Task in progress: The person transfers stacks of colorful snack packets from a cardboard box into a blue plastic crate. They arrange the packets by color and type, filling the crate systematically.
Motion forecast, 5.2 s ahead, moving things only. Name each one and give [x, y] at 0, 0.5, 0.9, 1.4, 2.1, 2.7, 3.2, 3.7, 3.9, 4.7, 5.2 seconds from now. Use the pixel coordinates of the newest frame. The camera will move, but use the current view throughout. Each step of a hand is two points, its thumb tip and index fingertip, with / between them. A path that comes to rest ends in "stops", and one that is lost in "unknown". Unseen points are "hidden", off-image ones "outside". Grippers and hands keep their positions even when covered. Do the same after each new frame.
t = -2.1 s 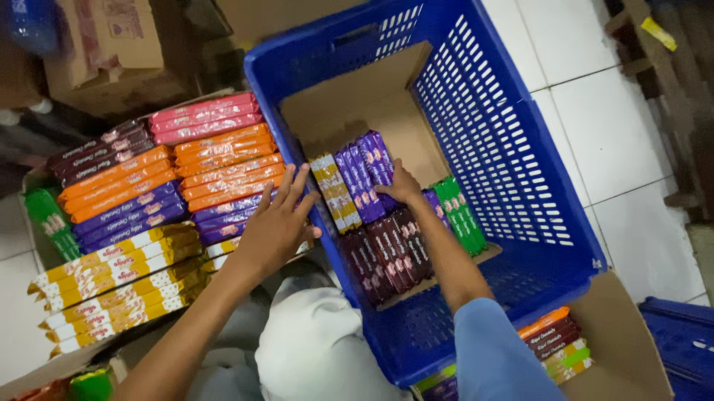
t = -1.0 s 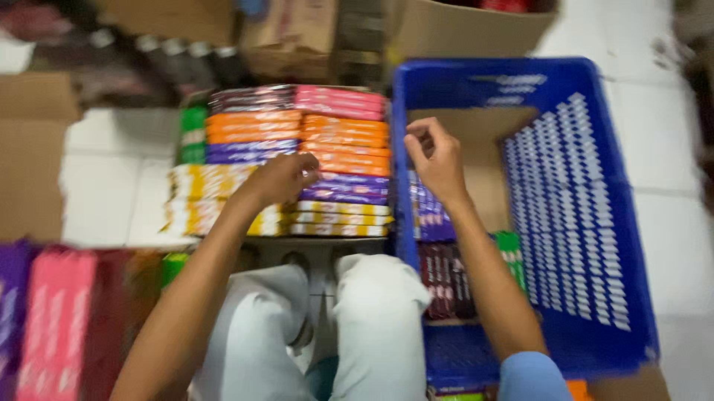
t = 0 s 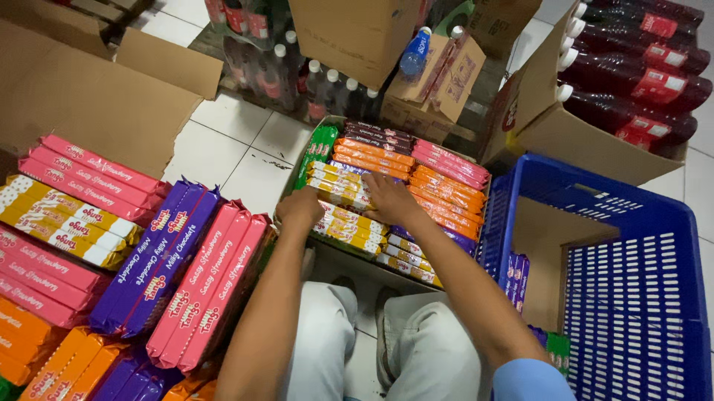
yellow and white wafer packet stack: [344, 186] [363, 175] [554, 225] [580, 305] [545, 299] [542, 299] stops
yellow and white wafer packet stack: [349, 228] [349, 228] [349, 228] [349, 228] [349, 228] [349, 228] [349, 228] [333, 227] [332, 220] [544, 232] [618, 313]
left hand: [314, 208]/[310, 204] [318, 207]/[313, 205] [484, 250]/[479, 238] [513, 342]/[527, 311] [499, 334]/[513, 307] [498, 336]/[513, 305] [399, 236]/[396, 221] [304, 202]/[291, 194] [293, 197]/[289, 194] [419, 232]/[416, 223] [517, 326]/[531, 312]
right hand: [365, 215]/[363, 177] [382, 200]/[385, 164] [568, 255]/[576, 233] [573, 320]/[596, 316] [545, 310]/[555, 308] [537, 317]/[549, 309] [517, 226]/[521, 218] [333, 257]/[348, 213] [338, 249]/[344, 215] [555, 257]/[564, 229] [609, 325]/[634, 328]

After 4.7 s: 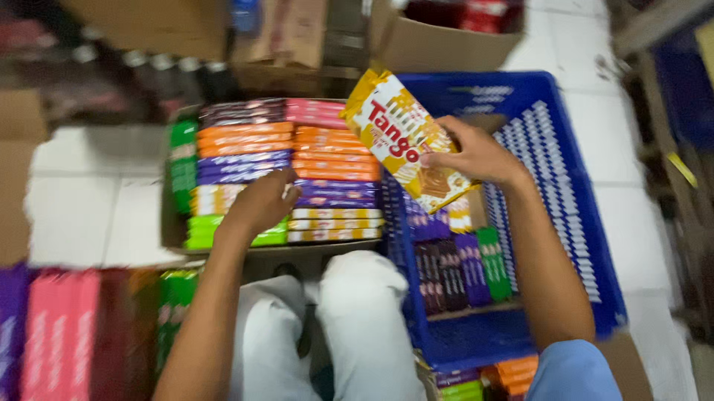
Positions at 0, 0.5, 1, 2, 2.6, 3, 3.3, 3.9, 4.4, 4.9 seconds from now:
yellow and white wafer packet stack: [406, 141] [500, 187] [476, 195] stops
yellow and white wafer packet stack: [335, 224] [335, 224] [335, 224] [335, 224] [335, 224] [325, 223] [329, 224] [330, 195] [478, 144] [458, 175]
left hand: [297, 189]/[296, 181] [424, 236]/[434, 217] [422, 236]/[426, 222] [419, 240]/[421, 217] [270, 215]/[266, 195] [269, 228]/[263, 198] [274, 228]/[266, 199] [267, 220]/[264, 193] [343, 196]/[341, 177] [411, 197]/[417, 171]
right hand: [422, 161]/[425, 130] [509, 196]/[529, 190] [476, 200]/[500, 189] [463, 177]/[483, 162] [331, 224]/[331, 209] [328, 239]/[325, 212] [336, 241]/[324, 212] [338, 211]/[336, 172] [490, 153]/[502, 138] [457, 171]/[472, 174]

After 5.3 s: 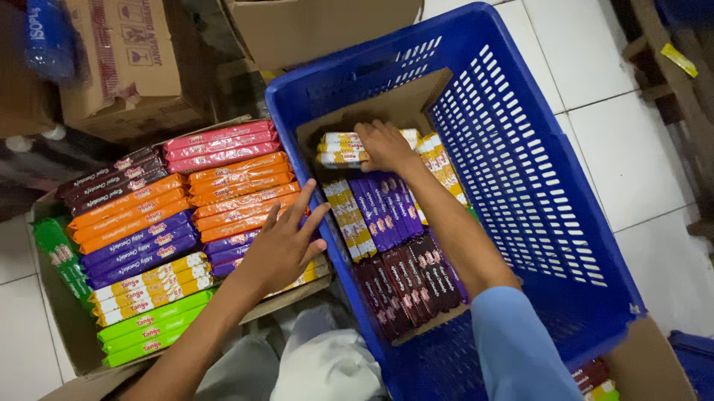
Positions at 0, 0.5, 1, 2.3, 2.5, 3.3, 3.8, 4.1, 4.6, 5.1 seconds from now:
yellow and white wafer packet stack: [364, 148] [349, 159] [350, 160] [351, 151] stops
purple wafer packet stack: [232, 253] [232, 253] [232, 253] [232, 253] [256, 249] [252, 248] [158, 274] [328, 176] [411, 112] [392, 122]
left hand: [328, 243]/[327, 208] [327, 244]/[328, 208] [327, 246]/[328, 210] [186, 254]/[185, 245] [188, 267]/[185, 255] [177, 269]/[177, 254] [177, 253]/[176, 246] [261, 228]/[258, 203] [337, 215]/[334, 196] [336, 213]/[340, 194]
right hand: [364, 168]/[358, 131] [350, 174]/[338, 146] [353, 158]/[358, 140] [249, 265]/[247, 240] [269, 266]/[247, 239] [268, 264]/[250, 234] [198, 298]/[177, 226] [343, 198]/[341, 133] [421, 129]/[408, 94] [412, 134]/[403, 101]

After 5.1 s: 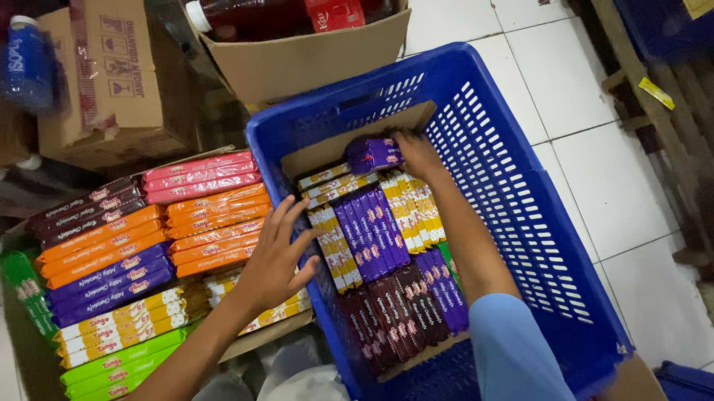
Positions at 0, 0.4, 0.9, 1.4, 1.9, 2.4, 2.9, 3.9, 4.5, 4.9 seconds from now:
purple wafer packet stack: [379, 154] [382, 146] [443, 195] [410, 211] [343, 246] [369, 318] [368, 334] [373, 347] stops
left hand: [318, 256]/[323, 235] [317, 256]/[322, 234] [318, 257]/[322, 236] [317, 258]/[320, 237] [315, 260]/[310, 242] [315, 258]/[308, 241] [350, 369]/[347, 314] [327, 357]/[335, 317] [174, 313]/[161, 278] [179, 320]/[162, 280]
right hand: [400, 165]/[391, 134] [403, 162]/[399, 132] [434, 204]/[458, 186] [397, 221]/[426, 199] [328, 261]/[352, 235] [358, 330]/[378, 290] [356, 329]/[374, 300] [371, 361]/[379, 321] [301, 269]/[300, 266] [230, 251]/[229, 223]

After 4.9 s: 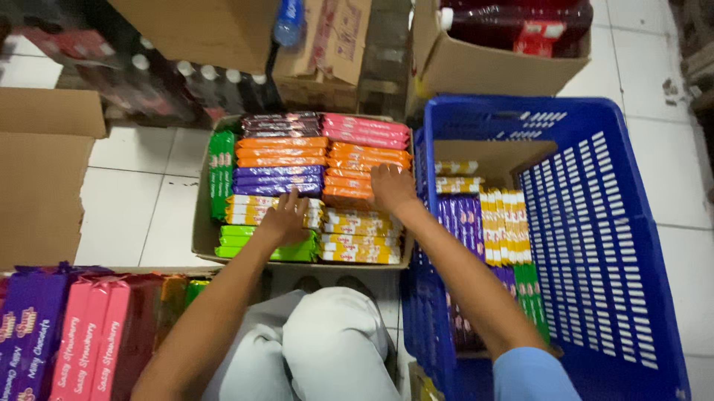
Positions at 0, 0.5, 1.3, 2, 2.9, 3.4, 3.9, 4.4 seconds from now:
orange wafer packet stack: [363, 186] [362, 186] [520, 280] [471, 321] [467, 325] [473, 323] stops
left hand: [306, 235]/[304, 202] [308, 234]/[306, 202] [432, 280]/[446, 255] [428, 292]/[454, 277] [427, 295]/[456, 280] [339, 215]/[342, 201] [311, 215]/[310, 190] [316, 217]/[311, 189]
right hand: [369, 197]/[378, 176] [368, 208]/[374, 177] [527, 291]/[536, 261] [468, 315]/[489, 297] [475, 338]/[477, 327] [489, 231]/[493, 221] [373, 183]/[373, 145] [373, 177]/[376, 149]

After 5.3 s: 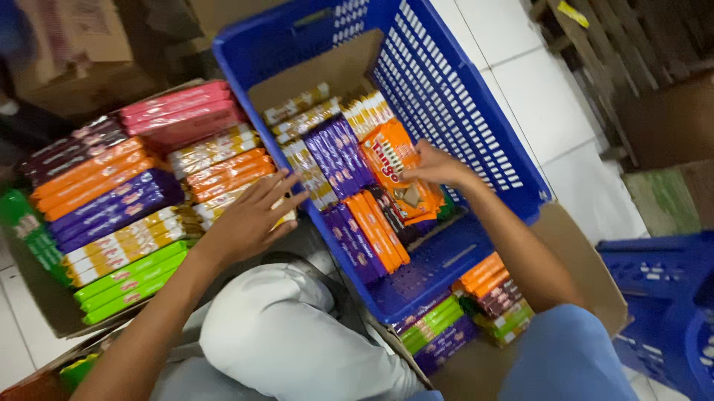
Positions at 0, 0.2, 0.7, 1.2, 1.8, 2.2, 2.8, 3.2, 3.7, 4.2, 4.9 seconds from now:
orange wafer packet stack: [402, 170] [404, 191] [394, 210] [400, 219] stops
pink wafer packet stack: [178, 108] [178, 108] [178, 108] [178, 108] [178, 108] [170, 108] [153, 112] [244, 134] [433, 173] [424, 202] [426, 204]
left hand: [294, 224]/[304, 199] [304, 229]/[318, 201] [301, 229]/[312, 202] [295, 227]/[311, 207] [183, 201]/[176, 183] [172, 212]/[147, 186] [175, 211]/[147, 185] [198, 202]/[181, 181] [317, 230]/[333, 205] [315, 230]/[329, 210] [311, 229]/[327, 208]
right hand: [402, 178]/[414, 155] [389, 206]/[409, 174] [382, 214]/[386, 178] [391, 191]/[391, 169] [194, 146]/[215, 148] [199, 129]/[177, 88] [158, 130]/[155, 83] [241, 128]/[251, 111] [419, 185]/[442, 159] [411, 204]/[427, 186] [426, 199]/[412, 170]

